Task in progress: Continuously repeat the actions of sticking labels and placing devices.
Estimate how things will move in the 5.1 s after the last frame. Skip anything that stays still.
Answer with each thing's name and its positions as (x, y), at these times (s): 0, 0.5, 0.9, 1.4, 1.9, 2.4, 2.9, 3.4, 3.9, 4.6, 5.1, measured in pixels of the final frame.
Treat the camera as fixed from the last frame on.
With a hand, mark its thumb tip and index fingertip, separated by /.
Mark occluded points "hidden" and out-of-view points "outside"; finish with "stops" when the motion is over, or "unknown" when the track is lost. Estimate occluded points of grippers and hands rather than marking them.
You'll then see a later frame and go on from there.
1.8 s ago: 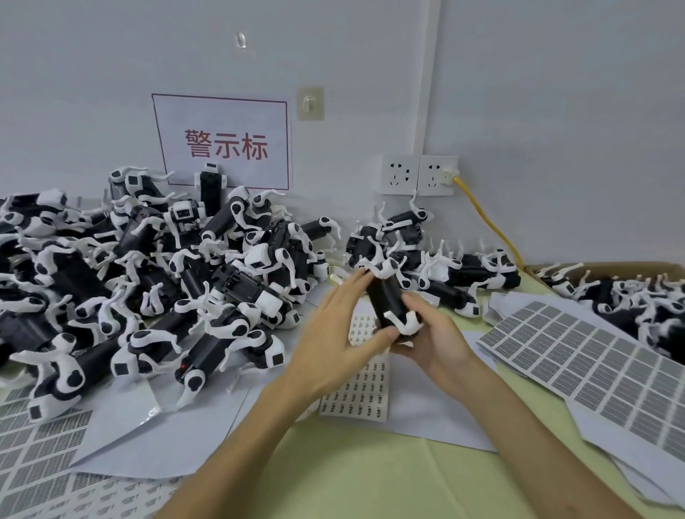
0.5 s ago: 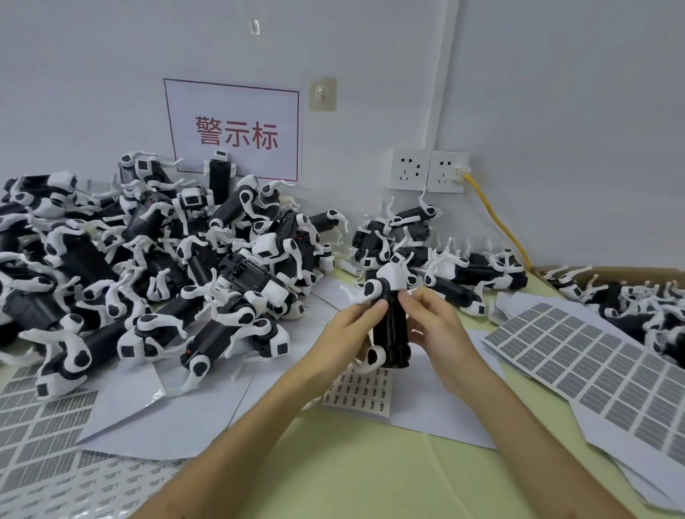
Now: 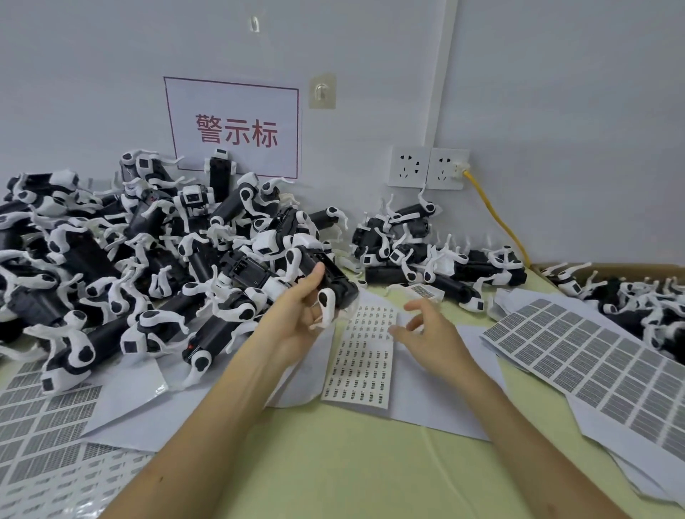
black and white robot dog toy: (324, 276) (328, 280) (340, 284) (348, 286) (353, 287) (350, 287) (350, 287) (328, 273) (352, 281) (354, 284) (357, 288)
narrow white sheet of small labels: (362, 355) (373, 325) (383, 318) (393, 322) (398, 331) (397, 328) (397, 328) (394, 325) (383, 386) stops
left hand: (331, 270)/(339, 276) (329, 261)/(341, 290) (340, 263)/(365, 276) (346, 265)/(371, 280) (346, 270)/(381, 285) (340, 270)/(375, 284) (337, 272)/(371, 284) (326, 259)/(345, 264) (345, 254)/(376, 269) (350, 259)/(379, 277) (355, 264)/(383, 286)
right hand: (389, 326)/(400, 309) (394, 316)/(389, 292) (384, 310)/(389, 292) (387, 304)/(389, 288) (391, 301)/(386, 286) (396, 300)/(395, 290) (399, 299)/(398, 296) (410, 310)/(399, 298) (402, 311)/(396, 301) (398, 301)/(390, 293) (392, 299)/(392, 302)

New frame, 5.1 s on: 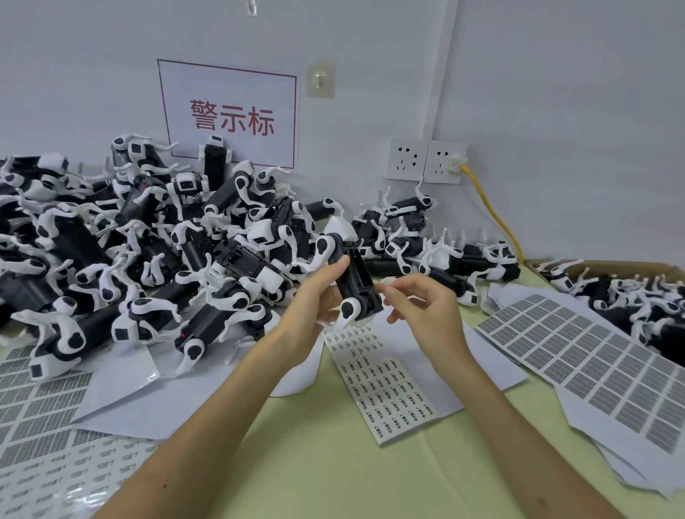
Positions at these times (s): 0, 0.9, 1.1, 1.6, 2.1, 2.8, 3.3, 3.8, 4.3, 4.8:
black and white robot dog toy: (352, 278) (342, 269) (347, 268) (370, 261) (392, 280) (381, 305) (356, 286) (363, 290) stops
left hand: (351, 255)/(378, 277) (341, 256)/(353, 262) (347, 264)/(359, 267) (350, 256)/(376, 271) (369, 278)/(359, 264) (391, 324)/(388, 308) (365, 295)/(362, 290) (380, 305)/(369, 284) (384, 313)/(369, 287) (385, 313)/(363, 287)
right hand: (387, 290)/(387, 294) (382, 288)/(387, 287) (361, 304)/(381, 267) (391, 277)/(418, 252) (412, 268)/(430, 257) (399, 280)/(409, 268) (437, 268)/(431, 267) (386, 287)/(383, 289) stops

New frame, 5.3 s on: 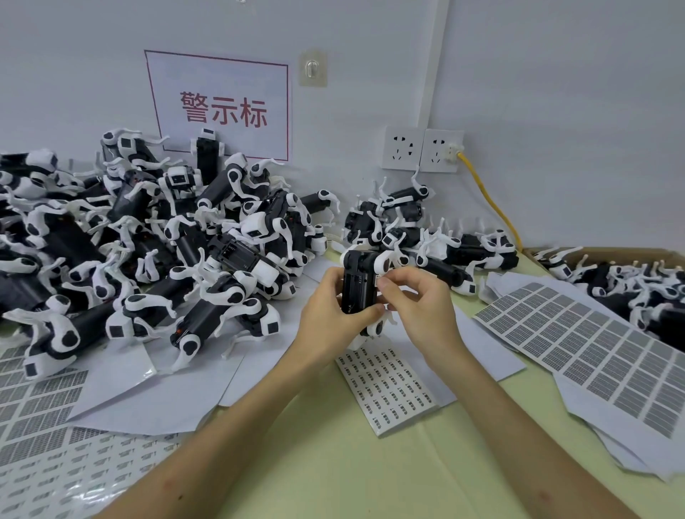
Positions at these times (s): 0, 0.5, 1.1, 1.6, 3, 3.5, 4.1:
black and white robot dog toy: (360, 287) (361, 288) (364, 287) (372, 294) (368, 296) (368, 300) (369, 293)
left hand: (385, 307)/(361, 279) (386, 307)/(362, 277) (375, 300)/(379, 285) (386, 307)/(394, 289) (376, 274)/(388, 302) (374, 285)/(390, 299) (378, 277)/(392, 300)
right hand: (381, 279)/(379, 282) (380, 280)/(380, 285) (381, 274)/(376, 280) (380, 279)/(398, 296) (380, 286)/(388, 303) (379, 291)/(387, 302) (434, 258)/(418, 260)

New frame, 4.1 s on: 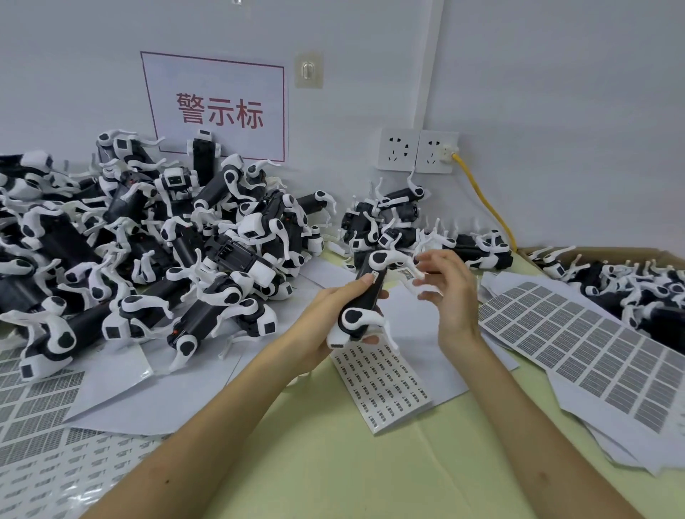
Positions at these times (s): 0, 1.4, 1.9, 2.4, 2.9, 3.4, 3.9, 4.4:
black and white robot dog toy: (365, 293) (633, 272) stops
black and white robot dog toy: (239, 256) (244, 259) (242, 265) (243, 264) (243, 260) (241, 259) (233, 253) (264, 256)
left hand: (373, 276)/(387, 299) (274, 286)/(272, 257) (251, 278)/(259, 273) (270, 249)/(268, 266) (265, 244)/(270, 250) (254, 247)/(260, 255) (236, 235)/(242, 239) (275, 250)/(276, 251)
right hand: (429, 258)/(414, 260) (449, 272)/(439, 262) (432, 278)/(420, 272) (428, 281)/(415, 276) (426, 281)/(411, 277) (418, 282)/(405, 282) (414, 283)/(401, 284) (411, 284)/(399, 285)

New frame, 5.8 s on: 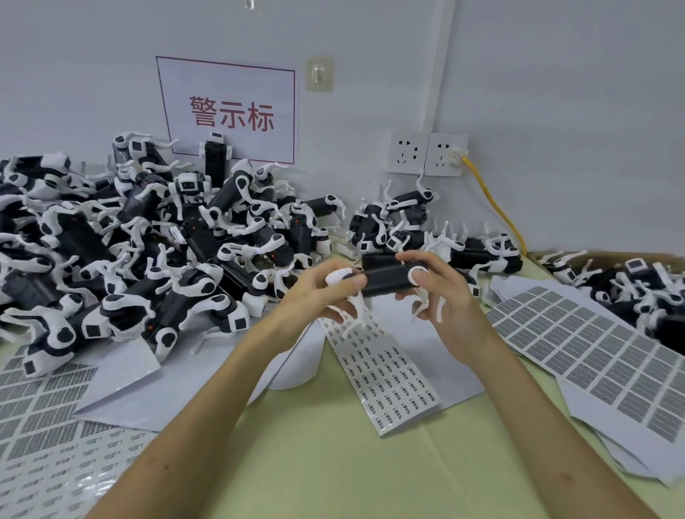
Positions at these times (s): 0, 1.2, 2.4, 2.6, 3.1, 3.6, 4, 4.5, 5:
narrow white sheet of small labels: (378, 367) (385, 313) (384, 317) (383, 319) (387, 316) (384, 319) (386, 318) (383, 327) (378, 349)
black and white robot dog toy: (385, 276) (291, 265) (327, 276) (327, 277) (331, 277) (333, 280) (337, 283) (330, 280) (328, 273)
left hand: (364, 282)/(362, 280) (321, 263)/(325, 266) (359, 291)/(374, 278) (357, 290)/(377, 278) (362, 291)/(382, 277) (358, 300)/(380, 284) (361, 305)/(385, 282) (359, 294)/(369, 278) (353, 291)/(363, 276)
right hand: (410, 275)/(395, 261) (394, 293)/(389, 274) (377, 295)/(378, 278) (379, 295)/(381, 282) (383, 294)/(388, 290) (381, 297)/(387, 289) (384, 299)/(392, 299) (390, 294)/(387, 288) (389, 290)/(392, 287)

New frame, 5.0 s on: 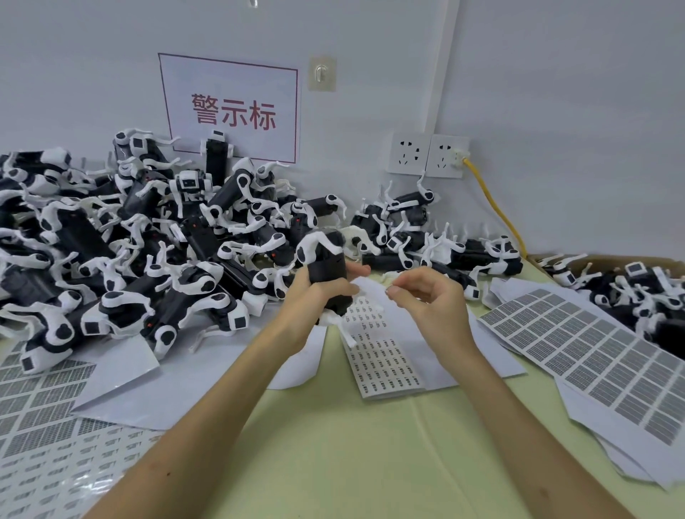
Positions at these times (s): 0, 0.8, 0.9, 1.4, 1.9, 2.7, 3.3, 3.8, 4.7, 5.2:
black and white robot dog toy: (329, 273) (341, 283) (341, 282) (349, 290) (329, 279) (366, 291) stops
left hand: (354, 291)/(364, 276) (368, 301)/(381, 288) (368, 301)/(382, 288) (381, 305)/(378, 299) (357, 279)/(354, 286) (383, 308)/(375, 289) (385, 312)/(375, 290) stops
right hand: (390, 290)/(393, 288) (391, 287)/(387, 284) (389, 287)/(387, 283) (389, 289)/(388, 293) (405, 278)/(401, 283) (383, 283)/(381, 287) stops

